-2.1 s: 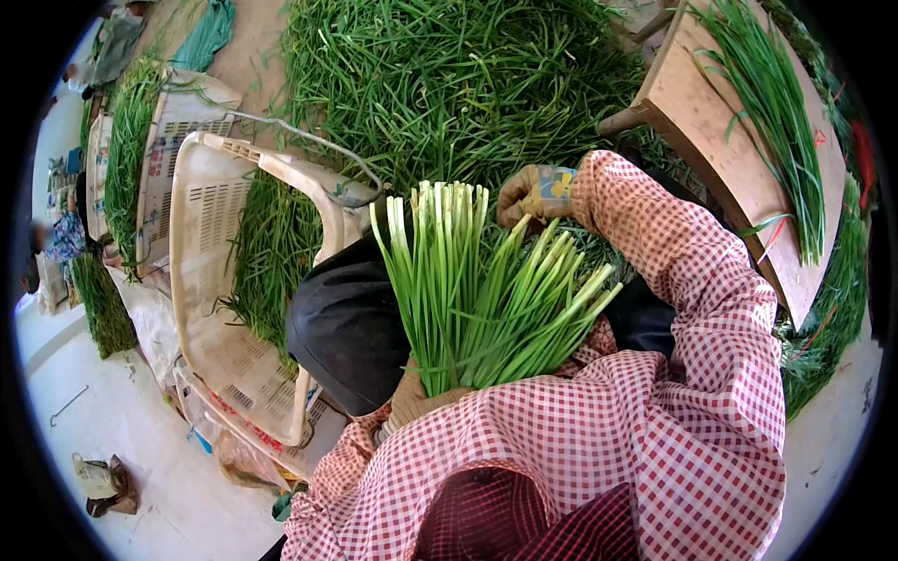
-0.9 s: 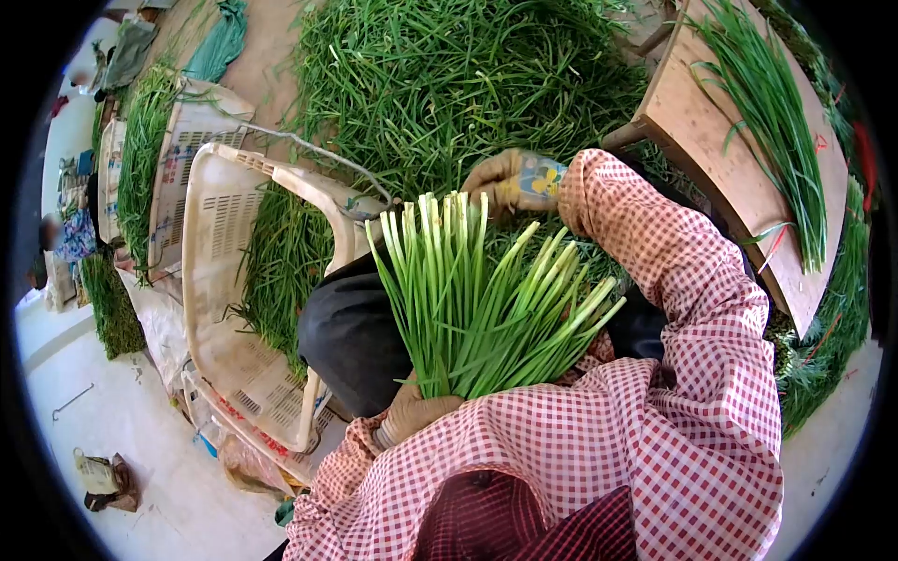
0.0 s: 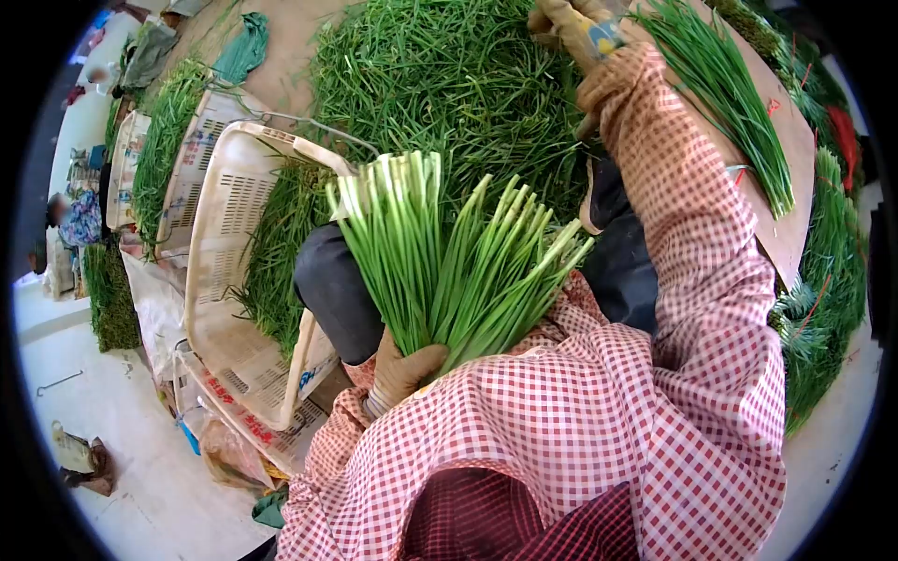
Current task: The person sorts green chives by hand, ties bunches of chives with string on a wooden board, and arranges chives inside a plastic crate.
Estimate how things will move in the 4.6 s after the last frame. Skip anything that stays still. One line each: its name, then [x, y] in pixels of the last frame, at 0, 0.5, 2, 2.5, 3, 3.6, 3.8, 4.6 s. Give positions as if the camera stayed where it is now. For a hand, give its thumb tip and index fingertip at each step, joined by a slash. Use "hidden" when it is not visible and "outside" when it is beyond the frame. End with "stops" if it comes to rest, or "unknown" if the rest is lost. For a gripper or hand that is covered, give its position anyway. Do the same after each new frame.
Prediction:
large bunch of green chives: [442, 273] [437, 270] [433, 268] [429, 265] stops
left hand: [442, 351]/[426, 301] [430, 362]/[413, 311] [420, 343]/[401, 302] [421, 341]/[399, 301] [426, 340]/[407, 307] stops
right hand: [533, 8]/[531, 9] [601, 207]/[551, 217] [540, 256]/[544, 201] [545, 181]/[536, 165] [509, 181]/[504, 164] [545, 202]/[529, 206] [544, 193]/[532, 201] [535, 130]/[543, 145]

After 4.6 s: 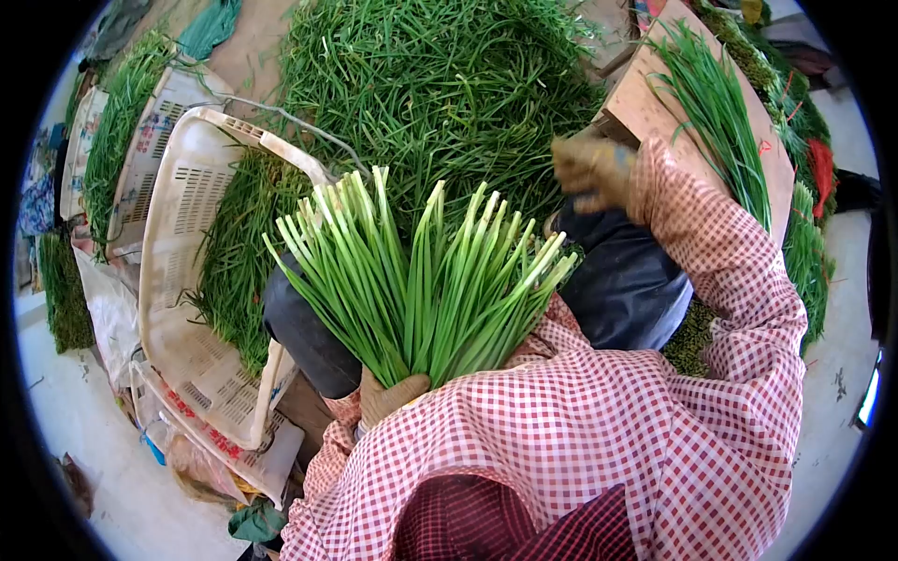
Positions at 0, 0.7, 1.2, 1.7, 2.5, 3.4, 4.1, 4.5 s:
large bunch of green chives: [418, 288] [417, 285] [415, 280] [449, 295] [469, 291] [517, 304] [530, 288] [664, 290]
left hand: [422, 377]/[393, 339] [426, 373]/[395, 332] [431, 375]/[396, 328] [438, 408]/[440, 335] [574, 357]/[612, 261] [560, 339]/[490, 214] [555, 343]/[497, 253] [638, 295]/[663, 168]
right hand: [546, 157]/[548, 172] [514, 251]/[512, 246] [518, 147]/[514, 134] [485, 155]/[424, 159] [533, 146]/[491, 152] [549, 204]/[506, 199] [511, 258]/[521, 211] [712, 279]/[767, 233]

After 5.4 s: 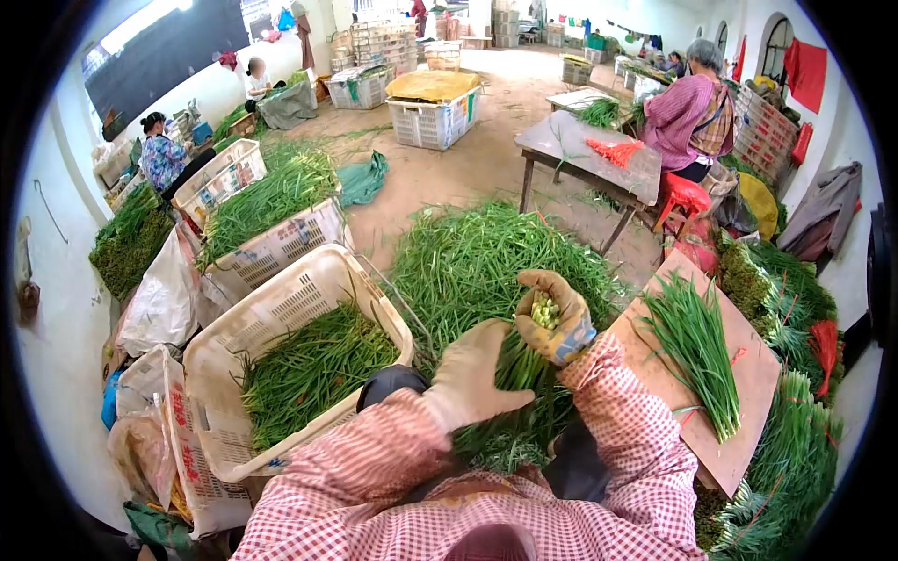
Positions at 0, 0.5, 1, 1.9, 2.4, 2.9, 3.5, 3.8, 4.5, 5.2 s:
large bunch of green chives: [522, 365] [460, 370] [493, 338] [692, 279] [593, 315] [611, 317] [727, 341] [701, 350] [696, 336] [685, 340]
left hand: [529, 401]/[507, 339] [415, 377]/[468, 369] [469, 400]/[506, 387] [655, 336]/[655, 343] [599, 334]/[612, 318] [624, 355]/[637, 342] [720, 319]/[720, 321] [601, 219]/[601, 227] [705, 415]/[738, 381] [711, 411]/[732, 379]
right hand: [522, 323]/[519, 290] [416, 445]/[394, 423] [534, 432]/[528, 403] [687, 321]/[685, 311] [618, 319]/[619, 302] [604, 422]/[662, 362] [730, 408]/[758, 367] [717, 421]/[741, 386] [717, 428]/[741, 391] [712, 417]/[741, 379]

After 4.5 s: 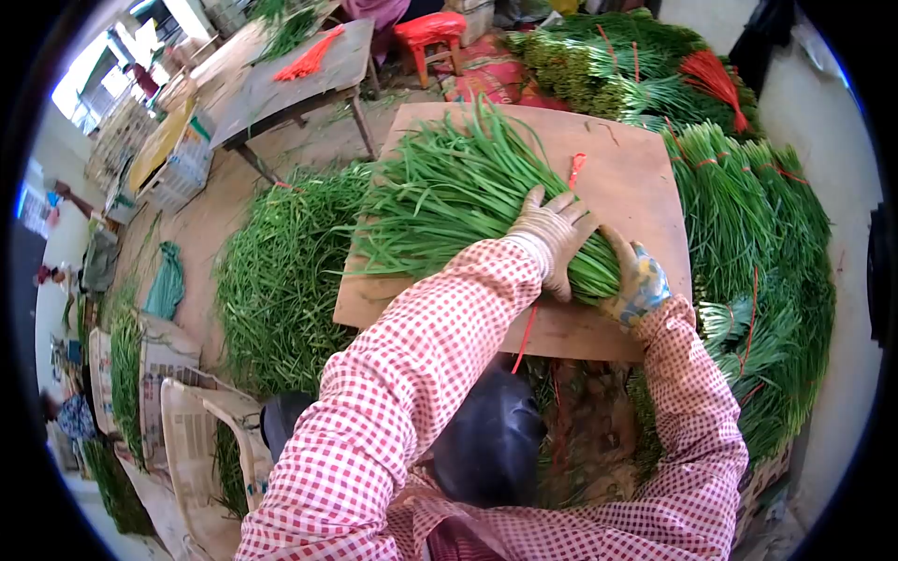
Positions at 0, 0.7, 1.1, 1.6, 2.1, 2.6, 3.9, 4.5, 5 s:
large bunch of green chives: [470, 203] [467, 213] [476, 224] [500, 220] [489, 219] [485, 217] [473, 214] [480, 198] [483, 206]
left hand: [563, 297]/[592, 214] [569, 286]/[579, 217] [506, 355]/[521, 331] [448, 216]/[431, 172] [387, 218]/[380, 174] [311, 208]/[302, 198] [290, 240]/[279, 228] [569, 298]/[589, 216] [546, 287]/[569, 209]
right hand: [600, 297]/[607, 225] [576, 296]/[598, 206] [579, 297]/[594, 214] [583, 296]/[599, 216] [583, 295]/[598, 215] [584, 293]/[599, 213] [576, 296]/[594, 213] [583, 297]/[592, 224] [579, 292]/[583, 219]

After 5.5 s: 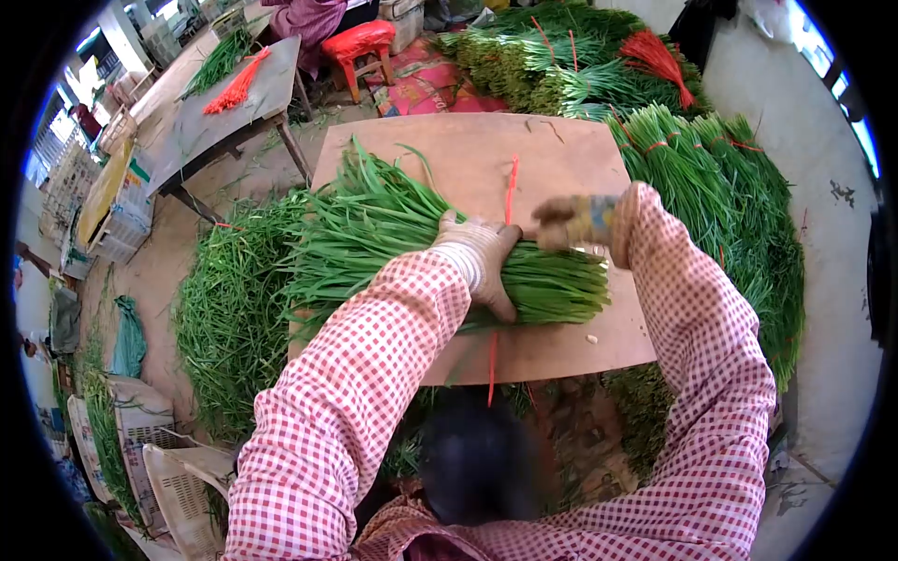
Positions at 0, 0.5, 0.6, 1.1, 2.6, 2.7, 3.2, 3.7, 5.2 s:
large bunch of green chives: [421, 245] [417, 245] [425, 251] [420, 246] [404, 249] [401, 247] [405, 244] [422, 246] [401, 247]
red tying string: [494, 358] [549, 221] [557, 220] [485, 369] [485, 369] [488, 374] [534, 275] [548, 244] [541, 263]
left hand: [507, 319]/[509, 236] [506, 318]/[508, 239] [507, 317]/[508, 240] [510, 319]/[516, 248] [508, 317]/[518, 233] [507, 316]/[519, 234] [503, 319]/[520, 241] [533, 306]/[518, 231] [531, 310]/[514, 234]
right hand: [538, 246]/[535, 212] [554, 182]/[564, 177] [569, 177]/[579, 182] [582, 237]/[583, 201] [488, 426]/[480, 419] [485, 436]/[482, 429] [548, 208]/[550, 209] [534, 174]/[545, 184] [532, 258]/[550, 219]

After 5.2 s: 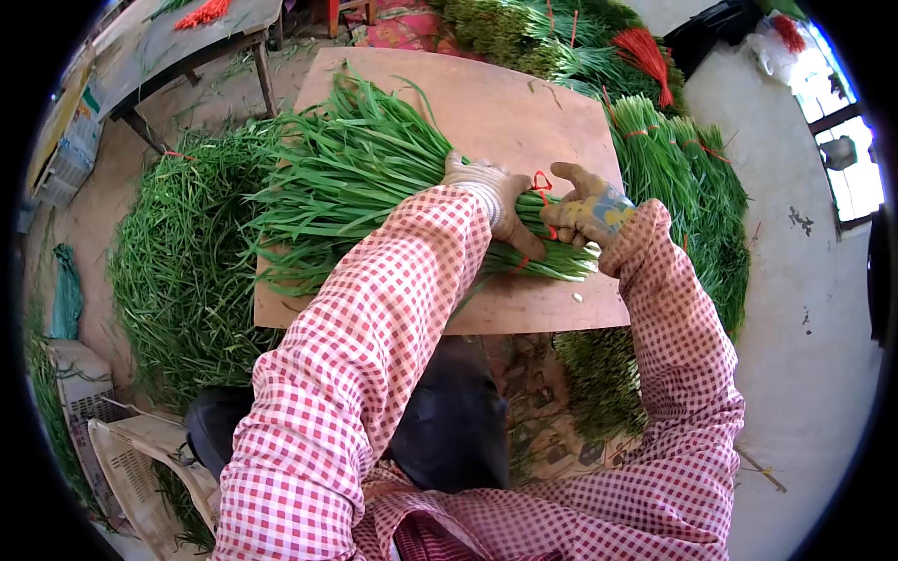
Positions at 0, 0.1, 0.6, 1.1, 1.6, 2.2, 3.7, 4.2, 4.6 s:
large bunch of green chives: [400, 182] [398, 182] [397, 183] [410, 177] [411, 193] [426, 212] [485, 260] [639, 54] [390, 154]
red tying string: [547, 217] [549, 225] [547, 216] [542, 224] [547, 252] [537, 276] [505, 335] hidden hidden
left hand: [538, 263]/[518, 186] [537, 262]/[517, 185] [537, 264]/[519, 187] [531, 266]/[522, 179] [511, 273]/[520, 182] [509, 290]/[519, 218] [515, 365]/[511, 364] [556, 329]/[541, 231] [430, 207]/[472, 172]
right hand: [545, 212]/[557, 178] [545, 199]/[562, 169] [540, 170]/[542, 170] [585, 187]/[573, 189] [581, 228]/[573, 239] [573, 333]/[556, 329] [521, 356]/[524, 307] [539, 377]/[608, 233] [501, 272]/[519, 205]

